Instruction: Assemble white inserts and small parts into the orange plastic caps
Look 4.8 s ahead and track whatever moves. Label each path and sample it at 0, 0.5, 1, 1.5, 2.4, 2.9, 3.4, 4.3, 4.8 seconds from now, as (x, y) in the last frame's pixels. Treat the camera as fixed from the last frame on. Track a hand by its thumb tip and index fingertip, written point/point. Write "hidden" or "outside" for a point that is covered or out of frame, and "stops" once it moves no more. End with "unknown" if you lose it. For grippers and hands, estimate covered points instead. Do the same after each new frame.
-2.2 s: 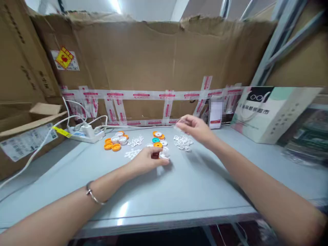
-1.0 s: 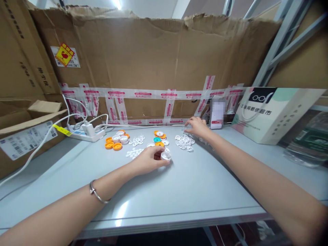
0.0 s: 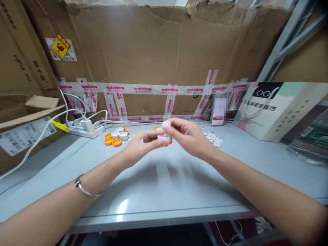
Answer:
orange plastic cap: (166, 143) (166, 163) stops
white round plastic shell: (164, 138) (166, 158) stops
small white plastic insert: (166, 125) (168, 128) (165, 131) (163, 135) (161, 132) (152, 125) (159, 133) (160, 138) (163, 134)
left hand: (170, 146)/(173, 142) (169, 166)/(171, 157) (163, 136)/(165, 132) (161, 137)/(167, 135) (160, 136)/(162, 132) (156, 129)/(155, 127) (161, 134)/(161, 132) (159, 140)/(160, 140) (157, 135)/(166, 133)
right hand: (168, 122)/(167, 129) (166, 133)/(169, 135) (163, 137)/(167, 138) (163, 130)/(167, 137) (159, 134)/(160, 138) (179, 120)/(180, 121) (186, 134)/(188, 133) (160, 137)/(159, 140) (166, 131)/(165, 135)

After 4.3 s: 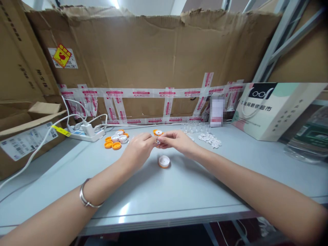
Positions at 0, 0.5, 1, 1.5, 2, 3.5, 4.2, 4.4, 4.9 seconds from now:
white round plastic shell: (164, 161) (164, 161) (164, 161) (164, 161) (164, 161) (165, 159) (168, 148) (166, 140) (120, 115)
small white plastic insert: (157, 141) (159, 137) (160, 137) (154, 129) (156, 134) hidden hidden hidden hidden
left hand: (156, 143)/(157, 142) (153, 138)/(162, 135) (155, 138)/(162, 135) (153, 135)/(156, 128) (157, 138)/(160, 130) (166, 167)/(165, 162) (167, 168)/(165, 161) (165, 149)/(164, 136) (121, 118)/(119, 118)
right hand: (157, 139)/(156, 142) (161, 134)/(161, 138) (162, 133)/(164, 137) (170, 132)/(170, 131) (179, 132)/(181, 133) (163, 168)/(163, 157) (173, 156)/(167, 150) (168, 146)/(163, 144) (163, 143)/(160, 140)

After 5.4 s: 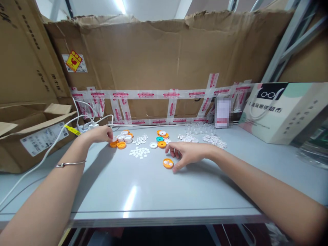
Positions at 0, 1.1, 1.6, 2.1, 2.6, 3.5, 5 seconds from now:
left hand: (111, 141)/(111, 140) (164, 159)/(166, 161) (164, 159)/(163, 159) (155, 148)/(155, 150) (131, 145)/(131, 147) (131, 145)/(134, 149) (168, 164)/(165, 158)
right hand: (175, 173)/(167, 155) (168, 166)/(164, 160) (164, 167)/(165, 159) (166, 166)/(165, 158) (166, 166)/(164, 158) (166, 166)/(164, 158) (168, 161)/(167, 159)

